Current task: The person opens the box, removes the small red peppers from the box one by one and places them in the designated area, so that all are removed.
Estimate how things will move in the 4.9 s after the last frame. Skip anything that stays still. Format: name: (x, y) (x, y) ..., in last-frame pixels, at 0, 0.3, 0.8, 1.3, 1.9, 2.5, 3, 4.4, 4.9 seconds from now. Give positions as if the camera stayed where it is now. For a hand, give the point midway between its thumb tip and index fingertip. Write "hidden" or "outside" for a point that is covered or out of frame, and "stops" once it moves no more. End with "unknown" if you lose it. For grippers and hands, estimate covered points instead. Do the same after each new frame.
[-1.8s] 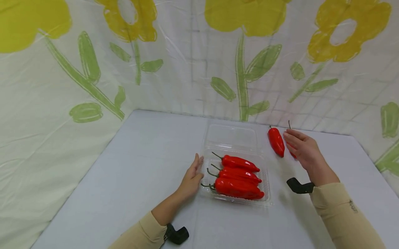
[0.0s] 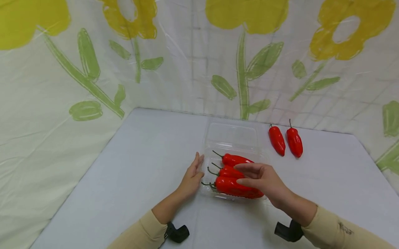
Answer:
red pepper: (236, 186) (236, 186) (235, 186) (234, 186) (234, 185) (234, 185) (234, 184) (254, 167) (260, 164)
right hand: (235, 172) (230, 178) (228, 182) (228, 183) (227, 187) (226, 186) (226, 183) (253, 164) (263, 159)

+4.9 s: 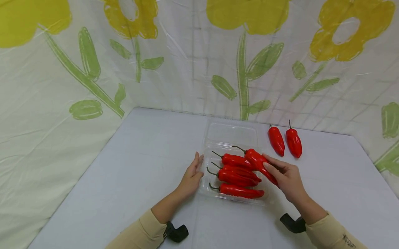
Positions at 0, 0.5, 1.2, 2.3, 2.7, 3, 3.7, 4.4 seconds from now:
red pepper: (260, 164) (270, 160) (281, 157) (305, 144) (312, 140) (317, 140) (325, 138) (315, 140)
right hand: (262, 160) (273, 155) (286, 152) (308, 139) (316, 137) (321, 136) (327, 135) (317, 136)

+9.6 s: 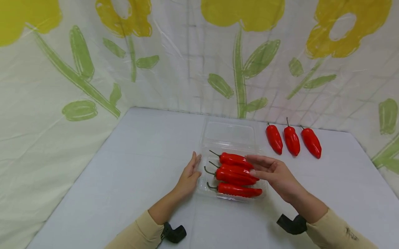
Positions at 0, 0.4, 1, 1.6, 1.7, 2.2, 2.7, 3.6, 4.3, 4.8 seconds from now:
right hand: (246, 164) (236, 168) (230, 172) (226, 176) (226, 175) (225, 176) (223, 177) (224, 177) (228, 172) (233, 172)

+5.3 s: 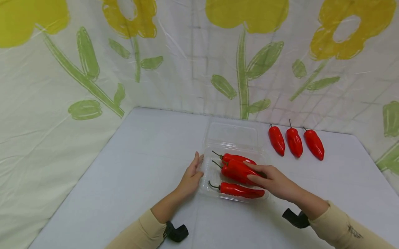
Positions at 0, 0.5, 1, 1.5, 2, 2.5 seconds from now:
red pepper: (245, 172) (255, 169) (265, 166) (275, 163) (285, 160) (295, 158)
right hand: (244, 171) (254, 168) (265, 163) (275, 161) (285, 158) (296, 157)

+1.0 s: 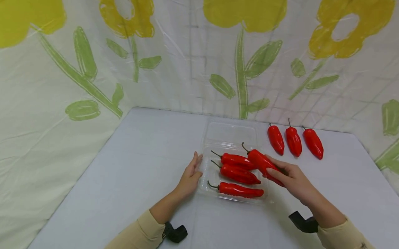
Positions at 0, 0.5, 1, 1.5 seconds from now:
red pepper: (264, 165) (275, 162) (284, 160) (294, 157)
right hand: (264, 163) (274, 160) (284, 157) (295, 156)

